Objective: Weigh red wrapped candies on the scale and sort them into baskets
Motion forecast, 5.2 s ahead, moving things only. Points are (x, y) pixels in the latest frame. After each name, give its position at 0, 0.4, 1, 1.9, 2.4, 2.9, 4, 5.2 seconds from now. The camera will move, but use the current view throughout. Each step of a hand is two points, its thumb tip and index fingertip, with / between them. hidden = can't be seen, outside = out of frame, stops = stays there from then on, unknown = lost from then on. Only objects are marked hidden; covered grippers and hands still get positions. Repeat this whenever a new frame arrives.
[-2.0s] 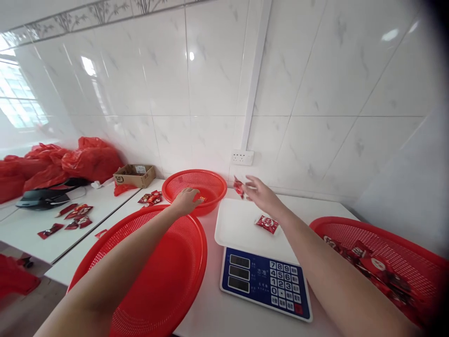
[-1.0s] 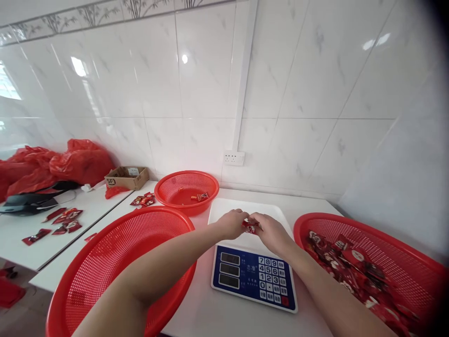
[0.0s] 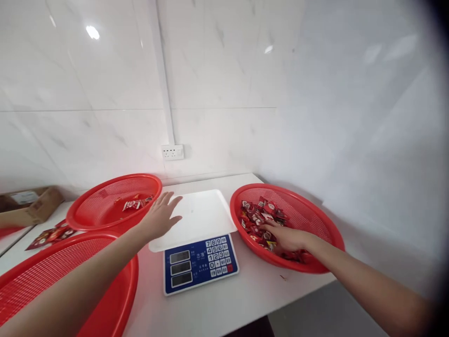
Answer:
yellow wrapped candy: hidden (272, 223) (233, 219) (200, 227) stops
dark red candy with white logo: hidden (275, 216) (221, 211) (182, 223) stops
red candy with dark picture: hidden hidden hidden hidden hidden hidden (254, 211) (205, 208)
left hand: (178, 216)/(180, 198) (216, 241)/(224, 225) (222, 213)/(223, 213) (173, 240)/(175, 228) (190, 243)/(193, 229) (191, 245)/(193, 231) (191, 253)/(193, 240) (177, 321)/(196, 288)
right hand: (278, 251)/(259, 227) (271, 218)/(268, 219) (232, 211)/(231, 209) (245, 201)/(242, 199) (269, 210)/(270, 207) (266, 217)/(266, 211) (256, 217)/(250, 211) (197, 210)/(195, 201)

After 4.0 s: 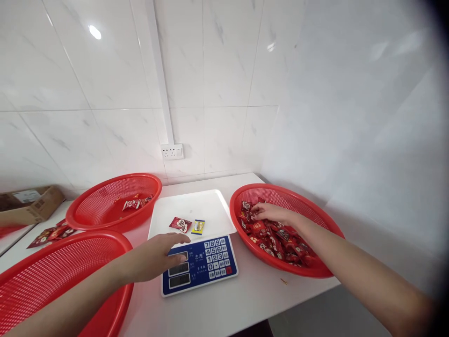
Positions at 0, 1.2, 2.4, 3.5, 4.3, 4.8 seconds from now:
red candy with dark picture: (254, 212) (204, 208) (204, 213) stops
red and black wrapped candy: hidden hidden (273, 216) (182, 234) stops
left hand: (187, 254)/(190, 241) (170, 325)/(191, 290) (194, 325)/(215, 298) (174, 313)/(193, 280) (128, 281)/(142, 264) (146, 282)/(159, 266)
right hand: (256, 218)/(250, 211) (195, 210)/(193, 200) (278, 225)/(267, 216) (209, 212)/(199, 207) (226, 326)/(221, 328) (217, 323)/(213, 325)

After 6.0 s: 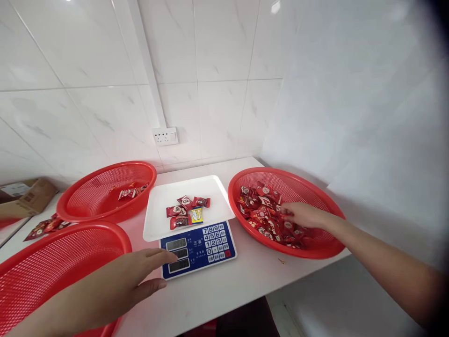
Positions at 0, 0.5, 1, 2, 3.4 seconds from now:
red and orange wrapped candy: (284, 212) (203, 214) (208, 216) (209, 216) (188, 209)
left hand: (163, 278)/(176, 259) (163, 294)/(182, 268) (132, 294)/(153, 267) (209, 219)/(206, 215) (185, 188)/(189, 198)
right hand: (283, 217)/(285, 220) (210, 211)/(203, 204) (223, 266)/(221, 266) (212, 295)/(209, 302) (212, 295)/(209, 303)

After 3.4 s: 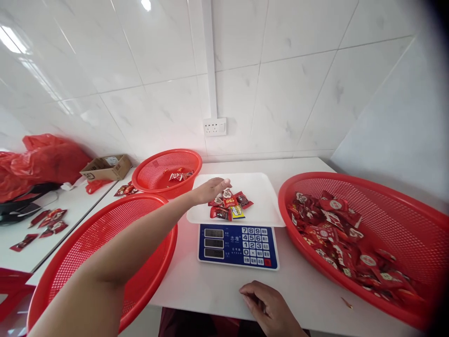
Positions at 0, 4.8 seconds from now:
left hand: (230, 179)/(232, 190) (165, 209)/(176, 200)
right hand: (244, 294)/(240, 299) (241, 285)/(237, 284)

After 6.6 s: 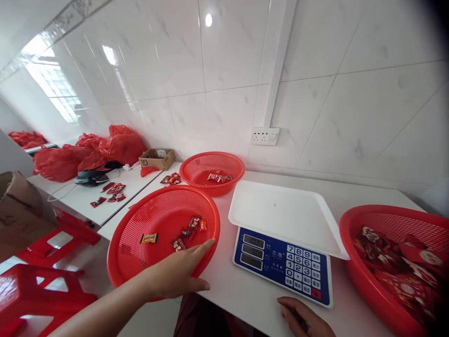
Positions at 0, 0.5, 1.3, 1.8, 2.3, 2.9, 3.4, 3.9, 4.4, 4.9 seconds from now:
large red plastic basket: (165, 234) (161, 227) (161, 216) stops
small orange-red candy: hidden hidden hidden hidden hidden (444, 250) (301, 230) (301, 212) (290, 215) (290, 215)
red and white patterned candy: hidden hidden hidden hidden hidden hidden (287, 236) (272, 250) (296, 288) (318, 285)
dark red candy with white lettering: hidden hidden hidden hidden hidden hidden (293, 247) (262, 245) (282, 287) (282, 306)
left hand: (205, 280)/(212, 237) (191, 257)/(202, 228) (215, 262)/(220, 237) (283, 316)/(277, 321) (281, 307)/(278, 314) (287, 308)/(280, 312) (296, 229)/(299, 223) (269, 241)/(270, 238) (292, 288)/(290, 290) (284, 308)/(287, 313)

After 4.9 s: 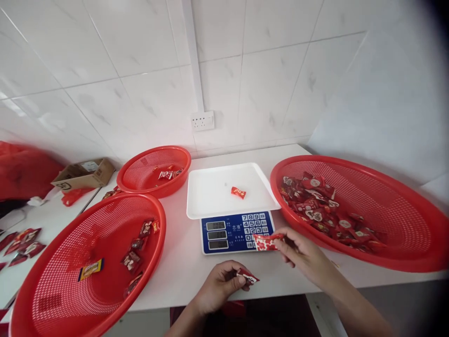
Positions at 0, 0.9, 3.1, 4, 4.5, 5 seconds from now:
red and white patterned candy: (267, 242) (207, 196) stops
left hand: (248, 279)/(252, 279) (250, 281)/(249, 272) (247, 268)/(247, 264) stops
right hand: (273, 241)/(270, 242) (242, 241)/(236, 231) (346, 199)/(338, 199) (319, 196)/(311, 194) (305, 204)/(296, 185) (306, 204)/(297, 197)

